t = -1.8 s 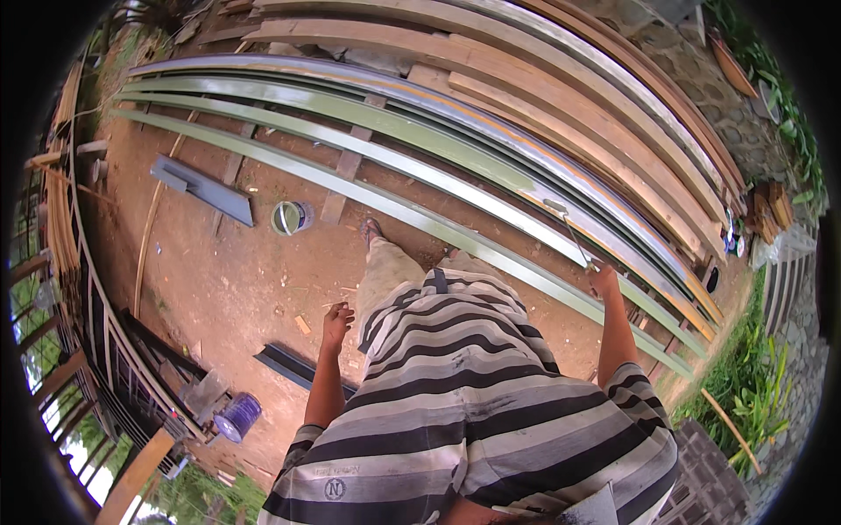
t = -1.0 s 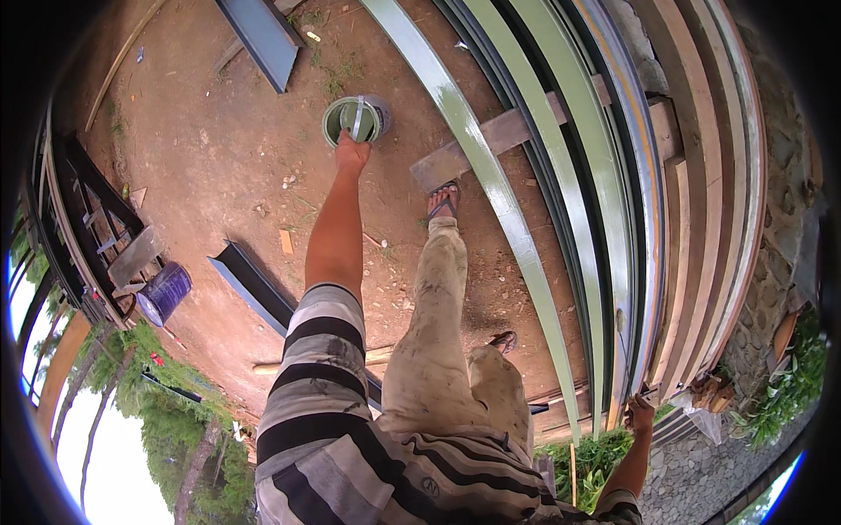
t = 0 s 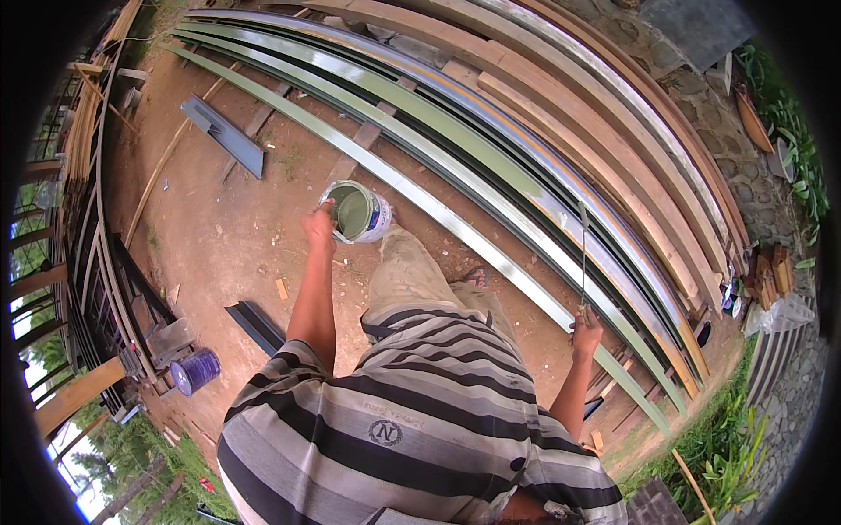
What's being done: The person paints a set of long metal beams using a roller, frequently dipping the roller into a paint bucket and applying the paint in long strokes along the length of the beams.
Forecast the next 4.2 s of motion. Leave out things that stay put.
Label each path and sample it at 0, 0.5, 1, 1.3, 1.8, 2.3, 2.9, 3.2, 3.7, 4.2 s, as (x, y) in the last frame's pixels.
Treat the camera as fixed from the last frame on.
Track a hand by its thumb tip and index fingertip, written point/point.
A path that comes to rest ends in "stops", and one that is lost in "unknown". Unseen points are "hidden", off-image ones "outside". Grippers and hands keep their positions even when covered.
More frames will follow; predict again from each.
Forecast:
small bucket of green paint: (356, 213) (453, 263) (438, 292) (419, 327) (392, 380) (472, 390) (565, 387) (585, 372) (615, 322) (644, 334)
long-handled paint roller: (583, 269) (596, 327) (519, 390) (480, 437) (444, 467) (501, 442) (589, 439) (610, 437) (635, 394) (612, 388)
left hand: (332, 200)/(333, 204) (434, 239)/(437, 242) (424, 264)/(432, 267) (403, 297)/(412, 295) (391, 346)/(396, 342) (447, 361)/(454, 357) (535, 356)/(540, 354) (568, 342)/(573, 340) (597, 299)/(601, 298) (614, 313)/(618, 312)
right hand: (579, 315)/(589, 306) (619, 423)/(630, 402) (563, 442)/(564, 419) (521, 467)/(518, 450) (493, 499)/(487, 483) (512, 463)/(512, 459) (588, 463)/(586, 460) (607, 459)/(605, 457) (631, 425)/(630, 414) (650, 361)/(646, 342)

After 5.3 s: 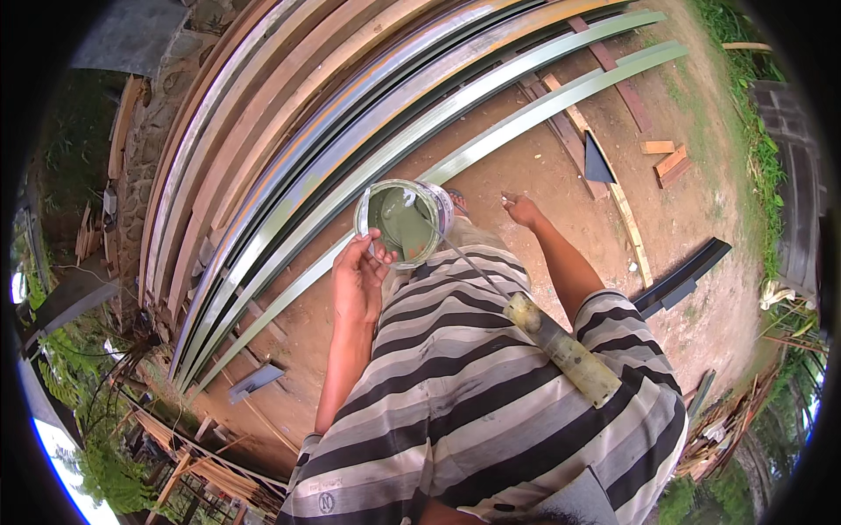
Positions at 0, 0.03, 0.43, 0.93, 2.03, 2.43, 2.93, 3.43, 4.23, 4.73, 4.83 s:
small bucket of green paint: (403, 223) (405, 222) (411, 210) (376, 244) (352, 250) (329, 229) (290, 205) (290, 178) (304, 165) (296, 177) (294, 181)
long-handled paint roller: (497, 289) (498, 288) (512, 264) (468, 274) (402, 262) (360, 256) (297, 243) (285, 228) (286, 208) (333, 169) (347, 166)
left hand: (363, 238)/(378, 233) (367, 235)/(381, 231) (392, 218)/(403, 219) (353, 263)/(362, 261) (341, 253)/(346, 251) (320, 224)/(329, 222) (289, 190)/(300, 191) (274, 162)/(289, 166) (286, 149)/(300, 154) (273, 164)/(288, 167) (268, 169)/(284, 171)
right hand: (496, 201)/(500, 192) (505, 208)/(511, 197) (529, 252)/(513, 255) (488, 202)/(488, 197) (434, 275)/(414, 256) (409, 283)/(385, 254) (339, 276)/(326, 250) (331, 275)/(319, 249) (340, 267)/(326, 235) (372, 203)/(368, 184) (381, 192)/(378, 179)

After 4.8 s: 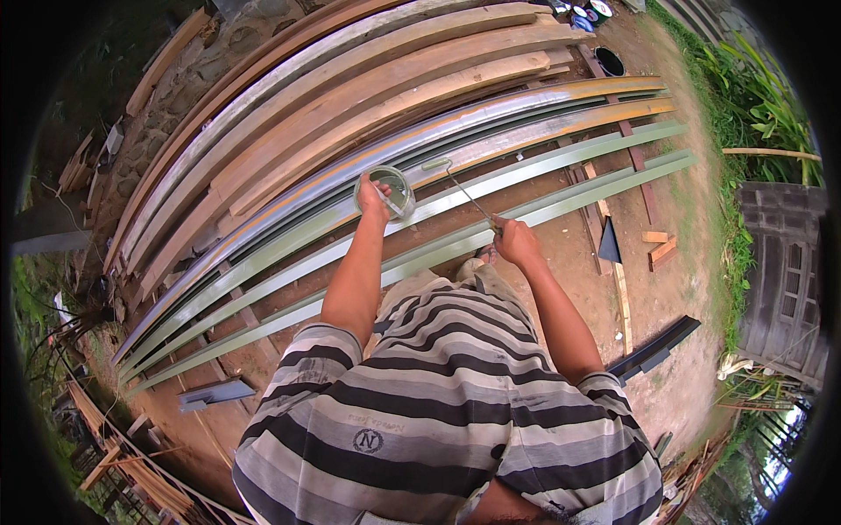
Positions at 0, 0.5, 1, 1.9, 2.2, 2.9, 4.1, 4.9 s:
small bucket of green paint: (386, 194) (365, 227) (360, 274) (425, 275) (431, 268) (436, 272) stops
long-handled paint roller: (472, 199) (461, 201) (470, 191) (514, 174) (513, 172) (518, 164) (533, 162) (567, 171)
left hand: (363, 171)/(377, 180) (331, 218)/(348, 224) (330, 268)/(345, 272) (390, 291)/(402, 292) (400, 279)/(412, 283) (411, 285)/(421, 290) (413, 286)/(421, 290) (414, 279)/(422, 282)
right hand: (502, 234)/(496, 221) (482, 223)/(484, 223) (500, 206)/(500, 203) (539, 190)/(536, 189) (536, 195)/(532, 194) (543, 181)/(540, 177) (558, 177)/(556, 173) (604, 193)/(595, 177)

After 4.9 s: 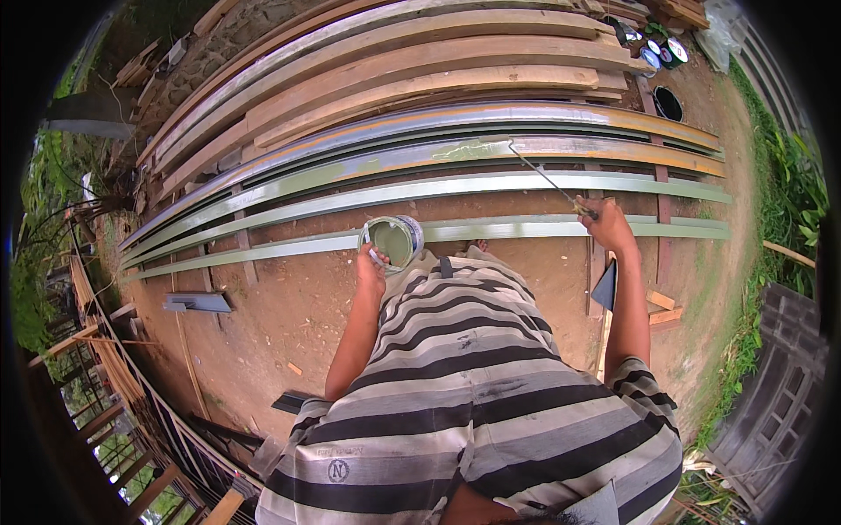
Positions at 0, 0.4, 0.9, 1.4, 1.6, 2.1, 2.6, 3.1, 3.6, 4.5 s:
small bucket of green paint: (392, 243) (393, 237) (393, 239) (396, 242) (392, 242) (392, 242) (387, 246) (391, 242) (403, 228) (426, 152)
long-handled paint roller: (549, 181) (492, 223) (450, 259) (423, 250) (423, 254) (419, 257) (417, 258) (419, 253) (437, 243) (487, 189)
left hand: (367, 241)/(375, 247) (372, 232)/(378, 238) (372, 234)/(380, 240) (377, 239)/(385, 245) (373, 239)/(380, 246) (371, 238)/(377, 245) (356, 251)/(366, 256) (358, 241)/(368, 247) (374, 214)/(383, 222) (405, 118)/(409, 129)
right hand: (585, 217)/(581, 198) (602, 267)/(580, 238) (511, 278)/(491, 265) (447, 268)/(448, 267) (454, 266)/(454, 265) (439, 276)/(443, 276) (441, 279)/(443, 281) (442, 275)/(446, 277) (471, 259)/(470, 261) (536, 236)/(516, 204)

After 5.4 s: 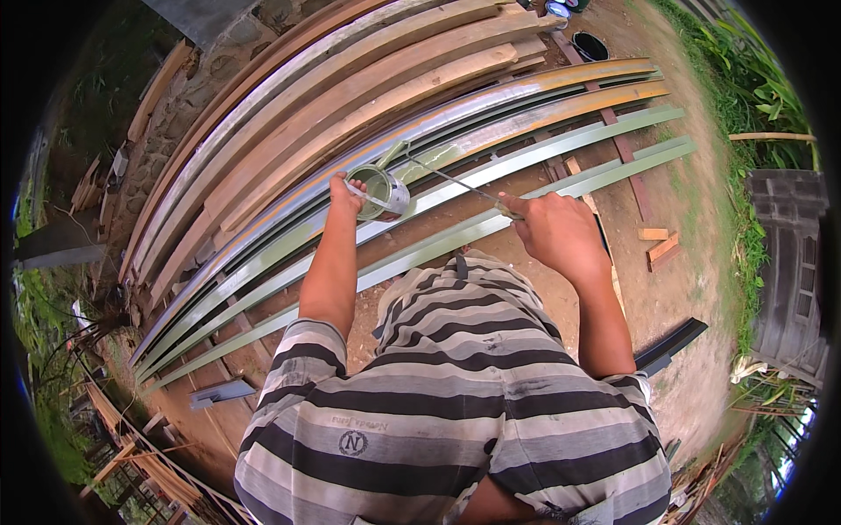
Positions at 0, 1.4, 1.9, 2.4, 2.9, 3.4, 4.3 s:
small bucket of green paint: (377, 192) (363, 308) (364, 330) (364, 333) (365, 334) (359, 327) (355, 250)
long-handled paint roller: (460, 184) (500, 159) (491, 154) (496, 155) (486, 158) (490, 157) (467, 175)
left hand: (343, 170)/(352, 178) (329, 320)/(338, 320) (335, 351)/(343, 348) (338, 353)/(347, 350) (339, 359)/(348, 357) (327, 350)/(335, 346) (316, 252)/(328, 255)
right hand: (528, 222)/(510, 199) (524, 171)/(526, 169) (521, 166)/(521, 163) (524, 162)/(523, 159) (516, 165)/(515, 164) (516, 163)/(515, 160) (569, 192)/(544, 170)

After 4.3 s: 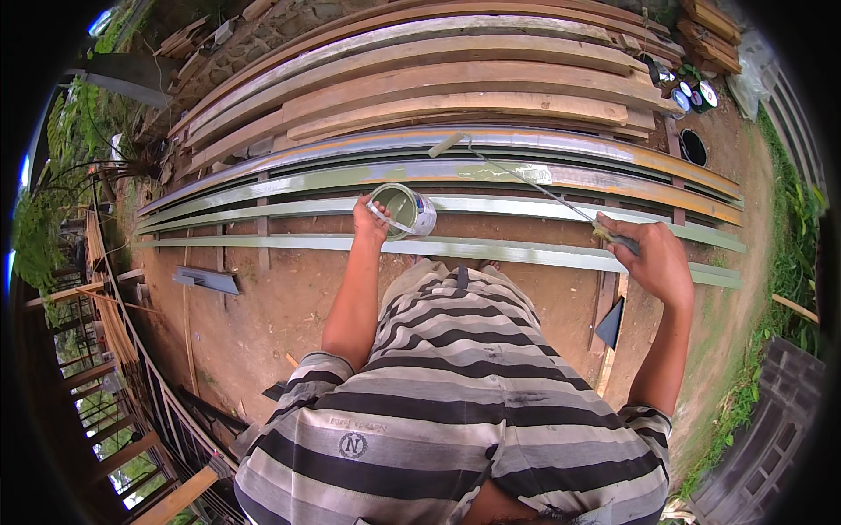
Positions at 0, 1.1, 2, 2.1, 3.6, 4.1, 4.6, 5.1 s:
small bucket of green paint: (402, 211) (429, 220) (424, 182) (426, 180) (340, 270) (361, 292) (366, 283) (368, 288)
long-handled paint roller: (541, 190) (454, 233) (456, 214) (458, 213) (447, 200) (445, 189) (444, 192) (458, 207)
left hand: (367, 194)/(376, 202) (400, 193)/(408, 204) (396, 154)/(404, 163) (398, 152)/(405, 161) (323, 272)/(328, 276) (355, 302)/(360, 302) (361, 292)/(370, 294) (380, 296)/(384, 296)
right hand: (620, 250)/(608, 221) (471, 258)/(471, 257) (496, 256)/(484, 227) (498, 256)/(485, 226) (462, 218)/(474, 221) (466, 198)/(472, 190) (461, 204)/(470, 196) (479, 245)/(485, 227)

